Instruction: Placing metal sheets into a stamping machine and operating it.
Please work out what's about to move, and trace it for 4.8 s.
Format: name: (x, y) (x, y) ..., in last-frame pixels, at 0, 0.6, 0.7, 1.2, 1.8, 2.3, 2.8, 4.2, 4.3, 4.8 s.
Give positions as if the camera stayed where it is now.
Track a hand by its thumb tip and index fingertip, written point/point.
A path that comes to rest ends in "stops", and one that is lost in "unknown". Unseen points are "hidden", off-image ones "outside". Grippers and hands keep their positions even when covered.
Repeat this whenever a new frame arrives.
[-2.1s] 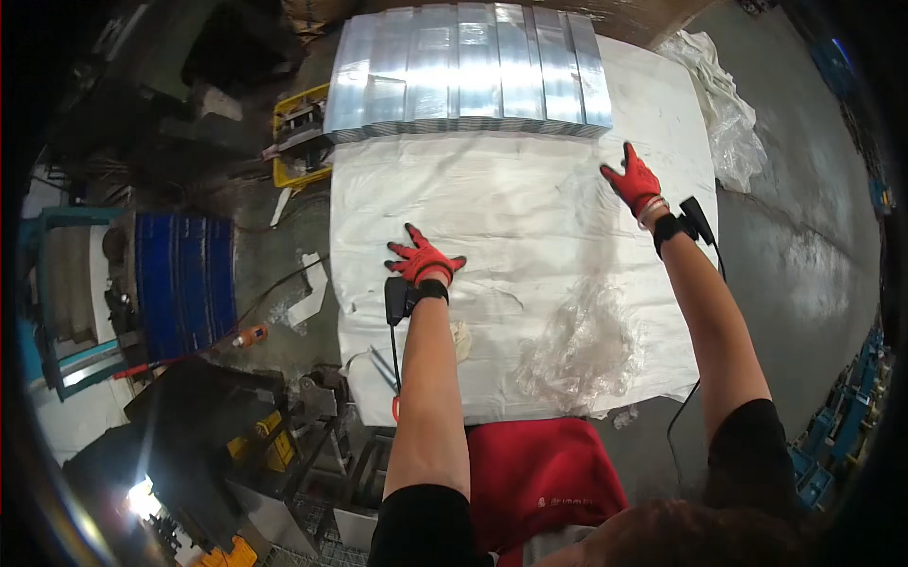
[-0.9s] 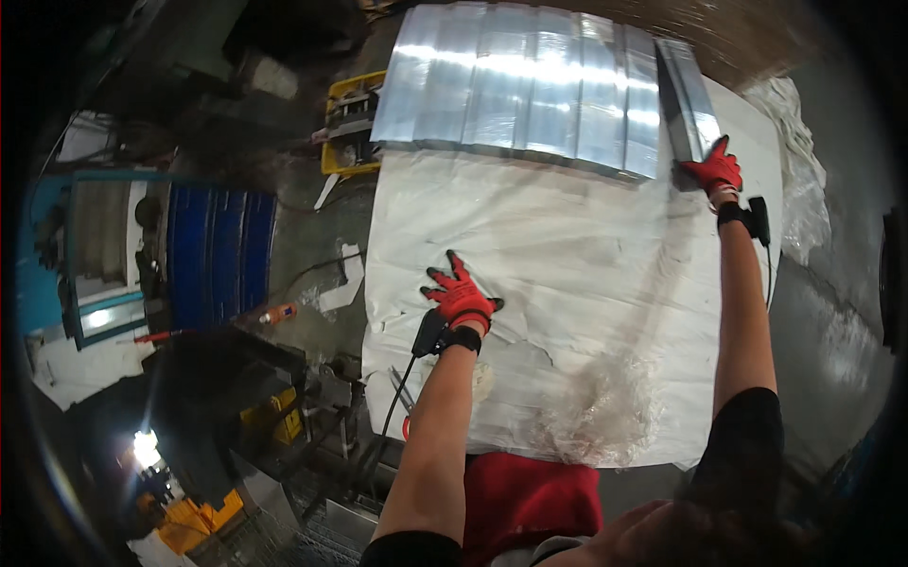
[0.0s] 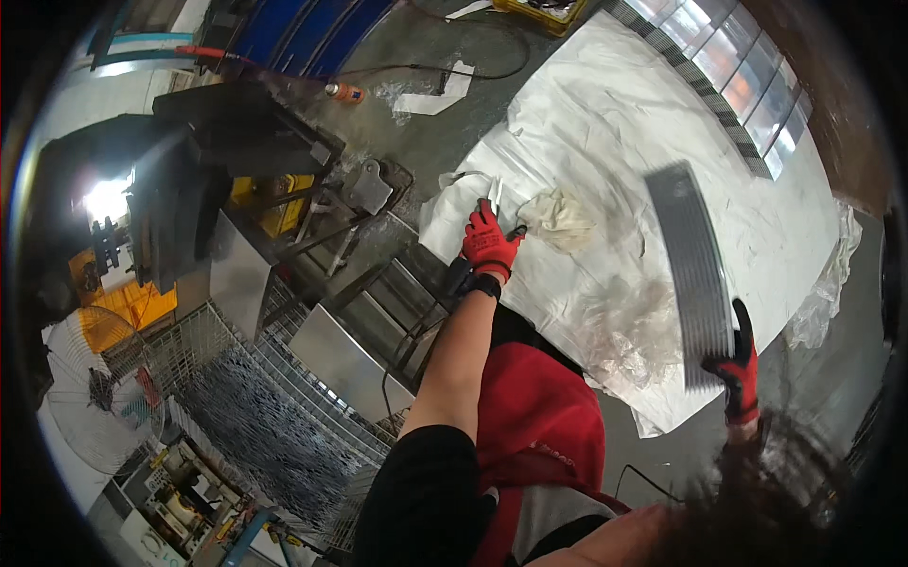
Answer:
stack of metal sheets: (692, 272) (554, 166) (556, 161) (538, 182) stops
stack of metal sheets: (780, 133) (780, 133) (780, 133) (780, 133) (780, 133) (790, 147) (792, 167) (568, 147) stops
crumpled off-white cloth: (559, 221) (569, 223) (590, 261) (598, 324) stops
left hand: (520, 234)/(479, 199) (556, 251)/(561, 227) (588, 291)/(596, 274) (561, 311)/(565, 278) (628, 173)/(609, 107) (624, 173)/(605, 107) (630, 172)/(614, 106) (591, 159)/(584, 116) stops
right hand: (712, 371)/(733, 307) (620, 234)/(630, 146) (623, 229)/(634, 140) (583, 254)/(594, 194) (759, 168)/(782, 188) (774, 185)/(789, 192) (786, 186)/(799, 196) (652, 181)/(666, 144) (704, 163)/(729, 143) (739, 128)/(753, 135)

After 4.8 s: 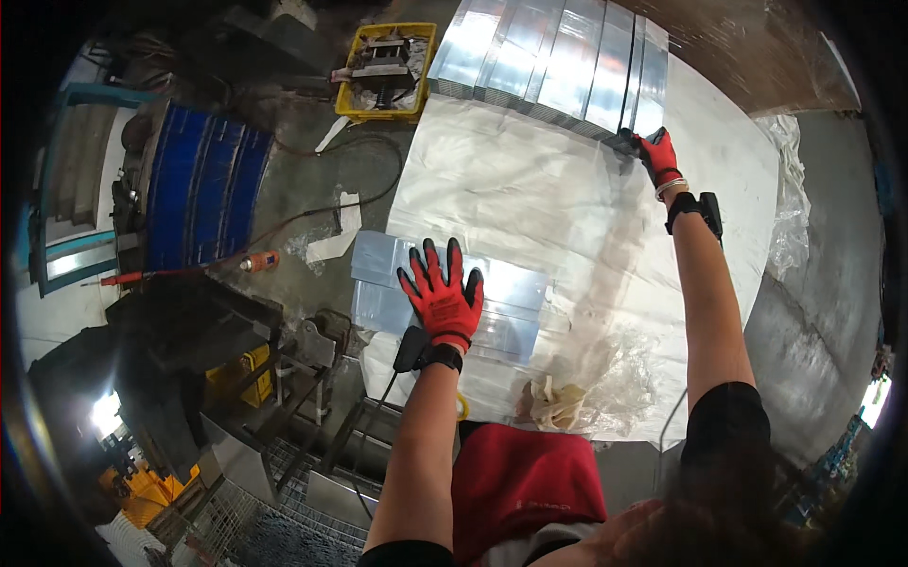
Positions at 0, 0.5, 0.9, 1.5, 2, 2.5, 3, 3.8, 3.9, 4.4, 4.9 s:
stack of metal sheets: (647, 82) (662, 93) (706, 171) (534, 255) (444, 405) (428, 410) (414, 368) (432, 370) stops
red and yellow scissors: (461, 405) (461, 405) (461, 405) (461, 405) (438, 376) (435, 418) (462, 427) (481, 410) stops
left hand: (477, 280)/(454, 242) (477, 275)/(455, 241) (482, 270)/(458, 238) (445, 414)/(412, 401) (455, 382)/(422, 377) (444, 410)/(409, 402) (473, 421)/(453, 420) (476, 393)/(450, 383) (476, 384)/(440, 364) (482, 250)/(458, 226) (487, 255)/(461, 228)
right hand: (631, 133)/(651, 127) (656, 142)/(703, 124) (736, 215)/(723, 206) (611, 320)/(618, 231) (528, 450)/(513, 374) (509, 450)/(490, 384) (489, 397)/(466, 365) (566, 354)/(573, 321) (595, 316)/(608, 280) (595, 117)/(627, 120) (620, 107)/(654, 105)

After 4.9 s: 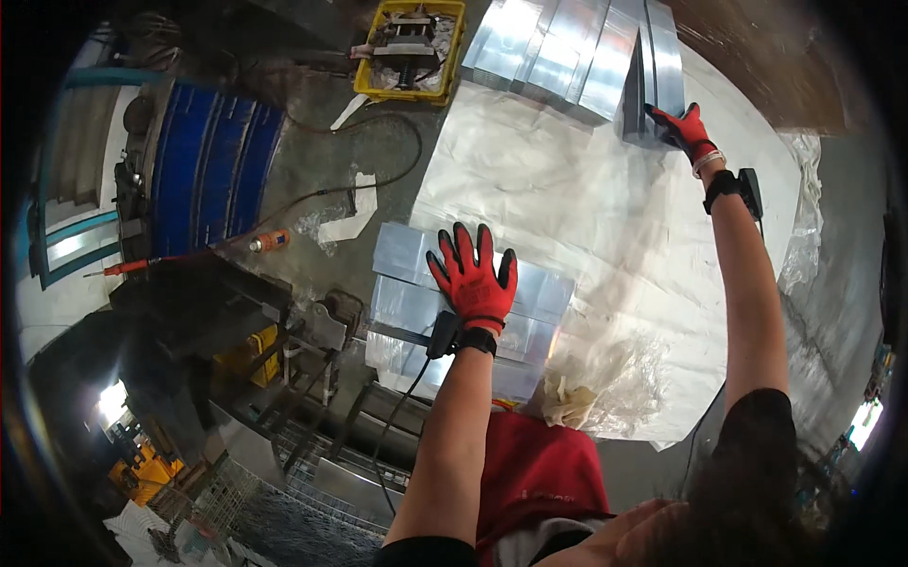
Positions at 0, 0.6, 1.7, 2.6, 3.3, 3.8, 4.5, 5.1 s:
stack of metal sheets: (654, 74) (675, 105) (536, 403) (453, 369) stops
stack of metal sheets: (609, 60) (609, 60) (609, 60) (609, 60) (632, 107) (673, 181) (486, 307) (469, 305)
left hand: (511, 257)/(486, 229) (510, 254)/(484, 228) (394, 385)/(372, 376) (503, 240)/(476, 214) (498, 243)/(477, 220) (502, 239)/(478, 213) (390, 414)/(360, 404) (474, 277)/(441, 248)
right hand: (651, 111)/(683, 110) (668, 130)/(706, 125) (605, 454)/(641, 386) (594, 243)/(614, 212) (604, 79)/(677, 128) (687, 173)/(687, 170) (543, 342)/(518, 257) (509, 268)/(515, 223)

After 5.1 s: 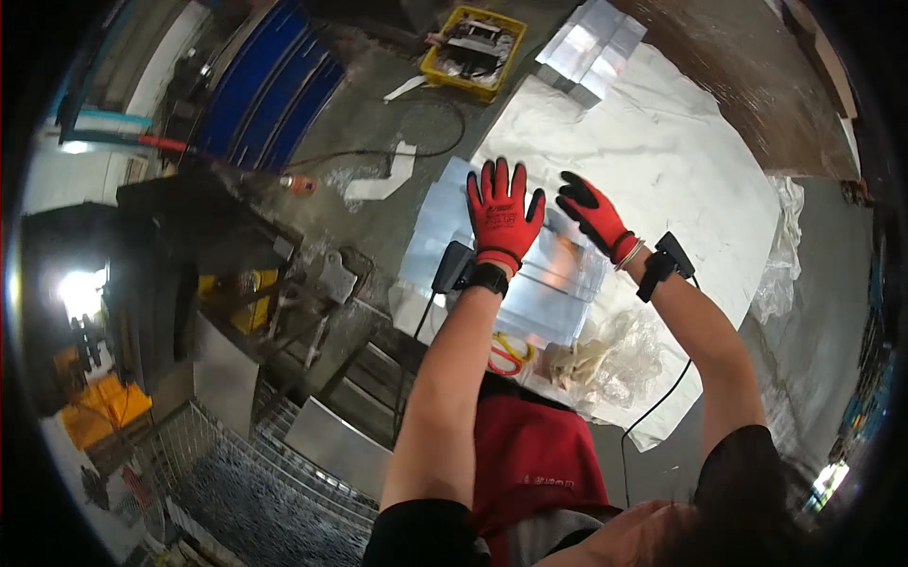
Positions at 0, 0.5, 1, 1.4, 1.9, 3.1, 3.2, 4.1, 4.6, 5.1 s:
stack of metal sheets: (609, 60) (609, 60) (621, 59) (620, 63) (678, 154) (519, 281) (519, 281) (519, 281) (519, 281) hidden
stack of metal sheets: (572, 43) (572, 43) (572, 43) (572, 43) (572, 43) (572, 43) (572, 43) (656, 77) (721, 461) outside
left hand: (541, 196)/(521, 168) (547, 207)/(525, 193) (544, 208)/(521, 192) (544, 206)/(522, 189) (518, 190)/(501, 167) (507, 303)/(555, 235) (507, 303)/(554, 233) (508, 301)/(557, 237) (627, 429)/(655, 391) outside
right hand: (563, 201)/(565, 176) (591, 94)/(625, 103) (611, 102)/(644, 105) (609, 87)/(651, 93) (726, 188)/(706, 175) (582, 91)/(618, 82) (575, 84)/(615, 76) (685, 96)/(672, 92) (756, 504)/(764, 408) outside

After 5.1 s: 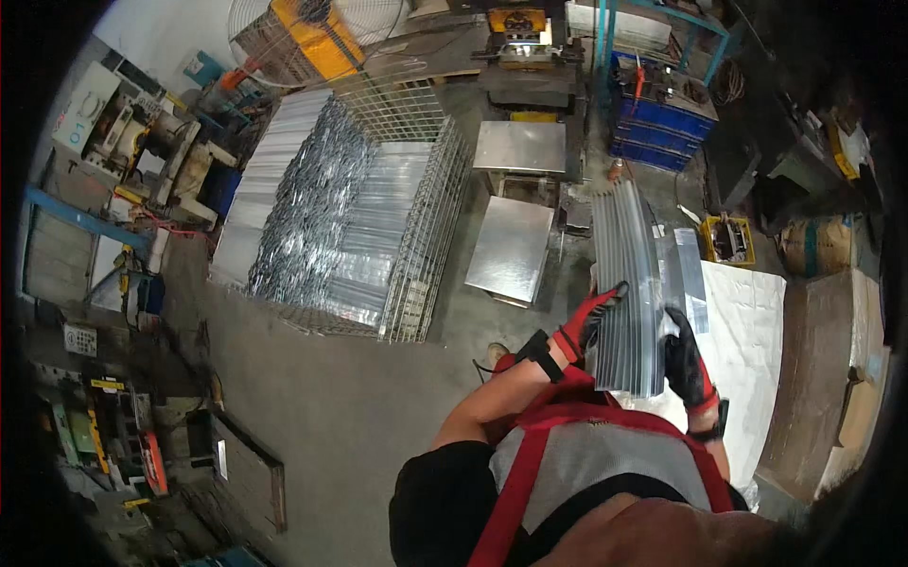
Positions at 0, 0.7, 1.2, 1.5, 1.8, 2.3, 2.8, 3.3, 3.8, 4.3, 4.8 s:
stack of metal sheets: (629, 291) (571, 188) (566, 155) (534, 142) (519, 135) (521, 127) (522, 123) (518, 130) (513, 136) (516, 126) (533, 125)
orange air blow gun: (638, 81) (638, 81) (638, 81) (638, 81) (638, 81) (638, 81) (665, 92) (695, 98) (587, 150) (572, 171) (564, 164)
left hand: (623, 298)/(632, 295) (553, 204)/(539, 191) (572, 168)/(547, 162) (537, 148)/(517, 141) (534, 160)/(512, 134) (532, 158)/(512, 132) (528, 157)/(512, 137) (529, 166)/(509, 135) (505, 144)/(512, 145) (506, 113)/(521, 117) (518, 111)/(530, 111)
right hand: (673, 342)/(673, 310) (600, 183)/(584, 188) (583, 160)/(572, 159) (575, 142)/(568, 134) (590, 144)/(586, 142) (637, 118)/(642, 120) (668, 94)/(674, 98) (690, 121)/(691, 121) (611, 175)/(597, 166) (603, 192)/(598, 176) (571, 196)/(574, 178)

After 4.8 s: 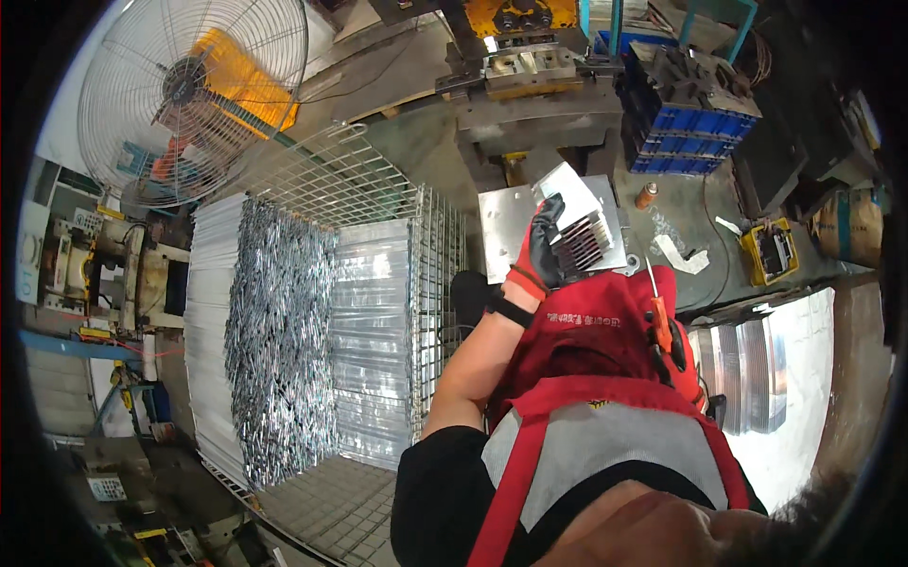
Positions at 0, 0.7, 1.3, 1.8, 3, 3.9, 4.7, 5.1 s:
stack of metal sheets: (570, 217) (588, 206) (591, 209) (588, 202) (554, 232) (546, 214) (537, 212) (529, 213)
orange air blow gun: (661, 326) (693, 310) (682, 321) (679, 309) (661, 298) (614, 215) (590, 185) (611, 235)
left hand: (547, 204)/(565, 195) (584, 183)/(606, 189) (581, 184)/(604, 188) (583, 184)/(601, 190) (524, 226)/(561, 224) (555, 282)/(516, 229) (551, 288)/(518, 236) (521, 240)/(523, 227)
right hand: (656, 347)/(658, 315) (675, 328)/(689, 301) (685, 332)/(698, 303) (676, 332)/(688, 298) (662, 304)/(668, 278) (621, 244)/(612, 217) (592, 204)/(606, 192) (624, 250)/(614, 215)

